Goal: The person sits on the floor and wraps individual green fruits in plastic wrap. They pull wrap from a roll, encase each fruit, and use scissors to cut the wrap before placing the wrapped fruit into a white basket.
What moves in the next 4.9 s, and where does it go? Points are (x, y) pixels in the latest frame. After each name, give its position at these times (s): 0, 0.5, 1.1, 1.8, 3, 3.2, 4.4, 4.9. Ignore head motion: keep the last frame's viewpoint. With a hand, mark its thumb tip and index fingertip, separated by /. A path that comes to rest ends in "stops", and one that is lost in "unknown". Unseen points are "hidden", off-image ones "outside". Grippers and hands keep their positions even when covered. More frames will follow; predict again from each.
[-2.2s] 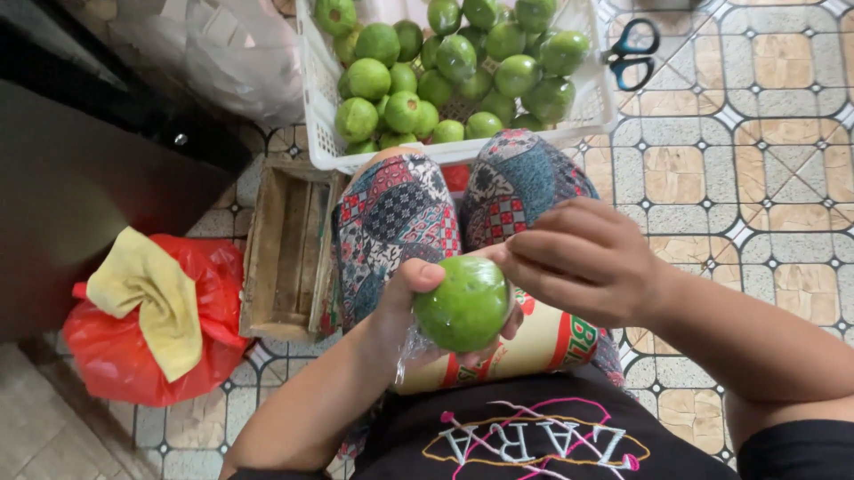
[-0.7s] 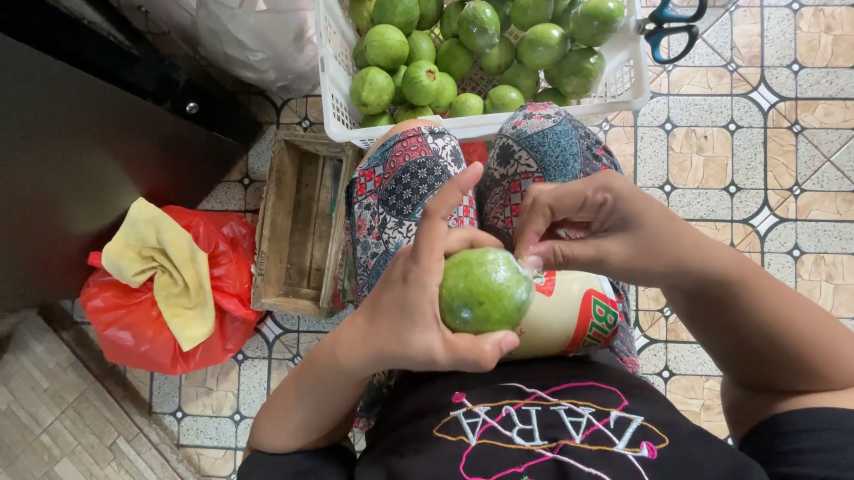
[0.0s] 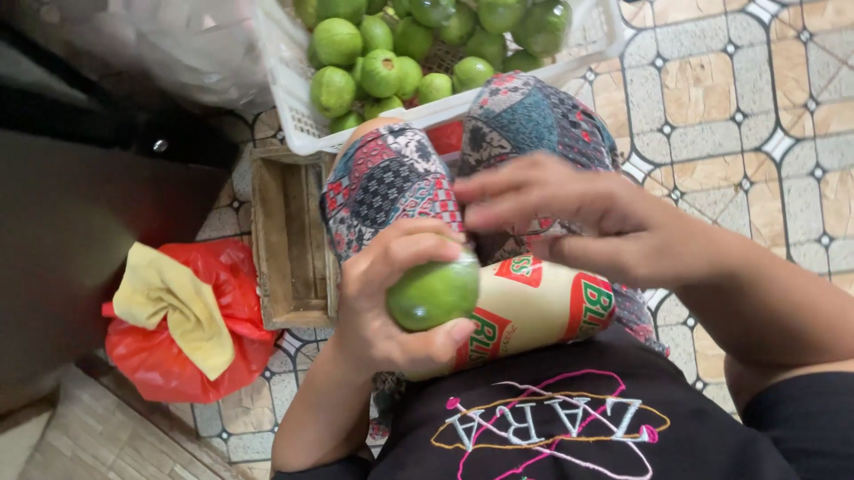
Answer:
green guava in plastic wrap: (434, 289) (454, 269) (485, 255) (490, 246) (488, 324) (492, 320) (511, 362) (429, 288)
left hand: (467, 323)/(451, 253) (430, 302)/(448, 227) (476, 278)/(476, 224) (482, 277)/(480, 215) (526, 349)/(511, 291) (530, 361)/(496, 278) (537, 411)/(500, 319) (446, 295)/(415, 181)
right hand: (542, 237)/(481, 213) (660, 148)/(652, 150) (605, 179)/(608, 189) (605, 208)/(603, 215) (525, 306)/(555, 293) (527, 310)/(549, 296) (541, 335)/(521, 280) (498, 322)/(423, 245)

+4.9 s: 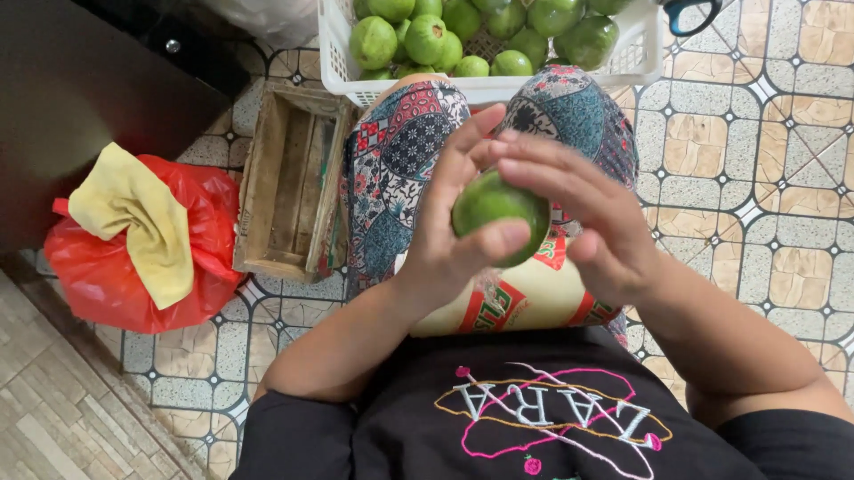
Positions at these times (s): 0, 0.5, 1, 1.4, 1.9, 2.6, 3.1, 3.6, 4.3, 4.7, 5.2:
green guava in plastic wrap: (500, 217) (501, 182) (516, 228) (501, 217) (510, 213) (509, 187) (524, 215) (532, 238) (507, 238) (515, 248) (506, 233)
left hand: (516, 227)/(499, 116) (475, 175)/(521, 152) (507, 228)/(530, 178) (519, 253)/(515, 180) (532, 263)/(526, 170) (555, 271)/(488, 136) (464, 175)/(507, 151) (483, 204)/(531, 173) (512, 267)/(524, 194) (540, 292)/(532, 192) (536, 261)/(528, 199)
right hand: (593, 245)/(505, 172) (531, 246)/(544, 149) (574, 185)/(552, 191) (649, 174)/(640, 114) (577, 163)/(546, 183) (547, 151)/(544, 163) (566, 157)/(549, 184) (556, 186)/(548, 219) (559, 210)/(531, 220) (547, 235)/(553, 227) (591, 217)/(552, 199)

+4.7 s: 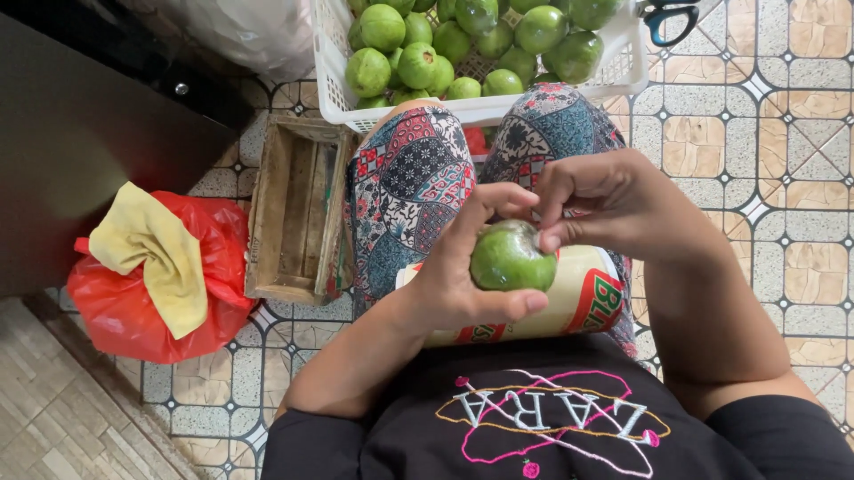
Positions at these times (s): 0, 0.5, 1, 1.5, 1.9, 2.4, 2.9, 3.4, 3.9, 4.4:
green guava in plastic wrap: (512, 259) (517, 236) (603, 222) (600, 197) (617, 177) (571, 203) (527, 252) (522, 269) (534, 297) (524, 302)
left hand: (539, 301)/(526, 204) (533, 271)/(521, 211) (567, 296)/(565, 247) (568, 272)/(563, 228) (569, 257)/(563, 218) (578, 275)/(572, 218) (572, 291)/(557, 233) (572, 305)/(556, 250) (561, 323)/(560, 250) (554, 372)/(517, 241)
right hand: (543, 245)/(548, 237) (585, 225)/(545, 209) (622, 211)/(615, 200) (600, 219)/(597, 218) (604, 231)/(603, 235) (637, 175)/(634, 186) (585, 280)/(592, 281) (560, 280)/(596, 260) (585, 277)/(618, 276) (586, 293)/(566, 286)

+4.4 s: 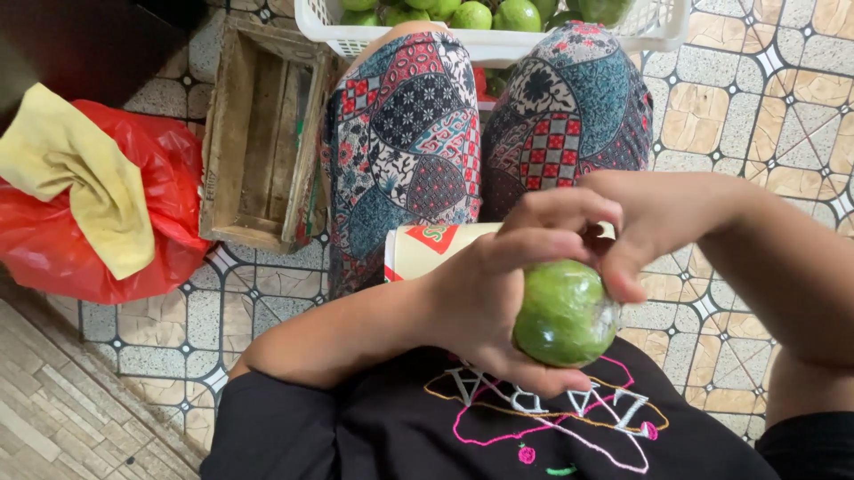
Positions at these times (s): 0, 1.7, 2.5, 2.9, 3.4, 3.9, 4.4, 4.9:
green guava in plastic wrap: (563, 313) outside outside outside outside outside hidden hidden
green guava in plastic wrap: (516, 16) (516, 16) (518, 6) outside (506, 7) outside hidden hidden
green guava: outside outside outside outside outside outside (666, 12) (687, 84)
roll of Bliss plastic wrap: (480, 261) (480, 261) (480, 261) (480, 261) (480, 261) (480, 261) (512, 257) (504, 277)
left hand: (580, 387)/(577, 248) outside outside outside outside outside (534, 284)/(524, 189) (514, 307)/(517, 230)
right hand: (632, 306)/(591, 283) outside (527, 41)/(488, 11) outside (513, 34)/(485, 13) outside outside (702, 121)/(702, 22)

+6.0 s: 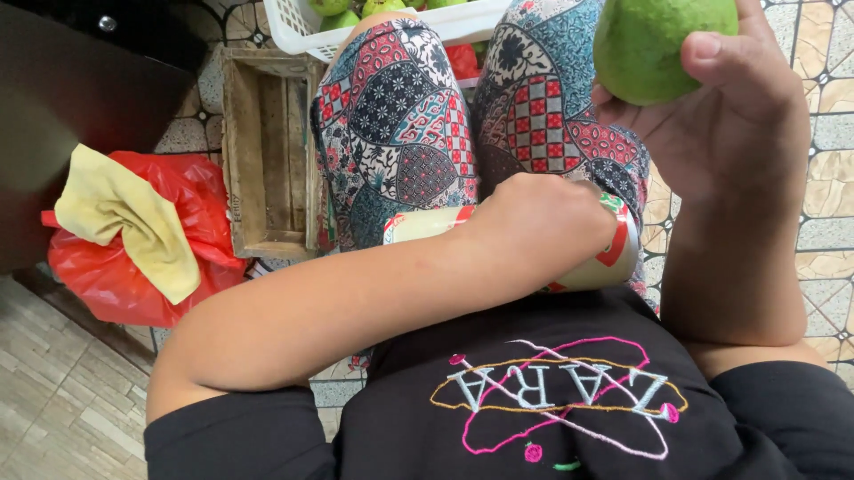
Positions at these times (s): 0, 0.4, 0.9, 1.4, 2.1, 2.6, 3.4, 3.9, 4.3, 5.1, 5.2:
green guava: (663, 40) (674, 47) (677, 45) (670, 45) (553, 135) (539, 168) (518, 218) (483, 220) (496, 218) (526, 258) (523, 264)
roll of Bliss plastic wrap: (511, 249) (511, 254) (509, 248) (507, 244) (514, 232) (497, 229) stops
left hand: (566, 234)/(572, 238) (579, 220)/(571, 205) (562, 249)/(577, 200) (517, 219)/(527, 227) (587, 254)/(565, 277) (607, 213)/(609, 215) (556, 151)/(527, 158) (537, 134)/(515, 157) (497, 108)/(476, 92) (558, 346)/(523, 149) (556, 330)/(527, 183)
right hand: (685, 53)/outside (698, 64)/outside (702, 54)/outside (683, 56)/outside (572, 164)/(546, 80) (585, 195)/(525, 185) (589, 137)/(592, 155) (478, 265)/(478, 203) (485, 261)/(496, 194) (541, 305)/(540, 151) (546, 283)/(535, 148)

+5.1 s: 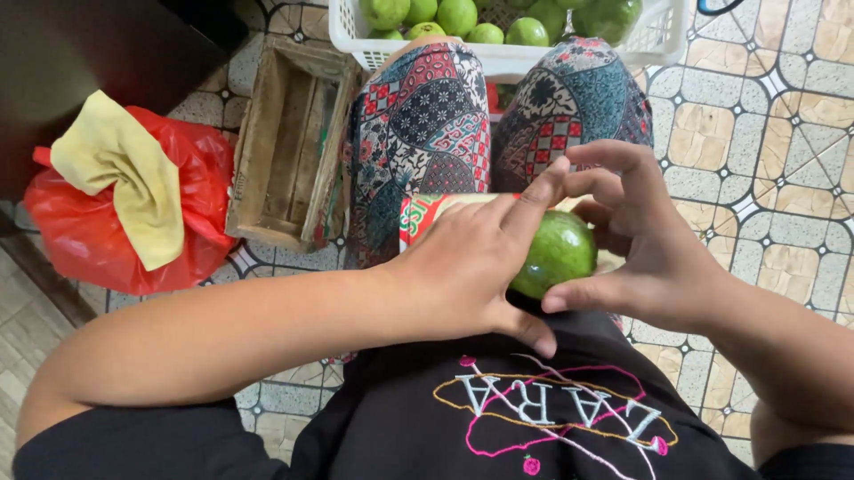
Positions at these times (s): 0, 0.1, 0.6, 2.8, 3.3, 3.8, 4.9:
green guava: (552, 253) (548, 260) (537, 263) (559, 164) (573, 167) (580, 152) (554, 0)
blue and black scissors: (714, 4) (714, 4) (714, 4) hidden (673, 221) (608, 232) outside
left hand: (561, 346)/(560, 164) (566, 326)/(553, 197) (566, 276)/(558, 283) (565, 213)/(573, 147) (572, 219)/(581, 141) (582, 210)/(587, 120) outside/(583, 21)
right hand: (554, 302)/(574, 167) (563, 282)/(567, 166) (538, 325)/(511, 228) unknown

